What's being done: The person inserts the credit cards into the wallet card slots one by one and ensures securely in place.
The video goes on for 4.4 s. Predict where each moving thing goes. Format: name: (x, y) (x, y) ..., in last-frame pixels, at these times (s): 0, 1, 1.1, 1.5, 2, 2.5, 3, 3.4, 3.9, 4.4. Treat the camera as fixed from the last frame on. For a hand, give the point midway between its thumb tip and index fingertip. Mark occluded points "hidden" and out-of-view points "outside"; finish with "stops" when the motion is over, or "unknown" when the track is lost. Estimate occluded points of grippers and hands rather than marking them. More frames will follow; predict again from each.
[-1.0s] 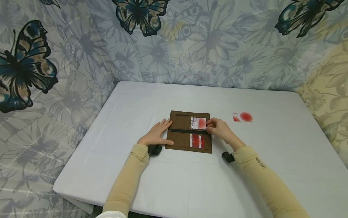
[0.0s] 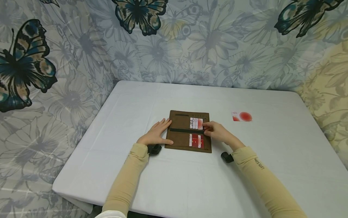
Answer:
right hand: (208, 129) (207, 131) (207, 131) (206, 131) (207, 131) (227, 120) (252, 113) (258, 114) (254, 115) (254, 119)

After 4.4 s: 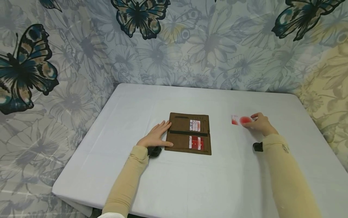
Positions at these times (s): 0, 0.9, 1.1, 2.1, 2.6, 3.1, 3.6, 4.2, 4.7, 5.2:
white card with red circle: (242, 121) (228, 117) (221, 119) (211, 128) (210, 126) (210, 127) (206, 126) (206, 127) (205, 126) (204, 125)
right hand: (253, 121) (244, 116) (237, 118) (225, 125) (223, 124) (222, 124) (217, 124) (220, 129) (217, 128) (214, 128)

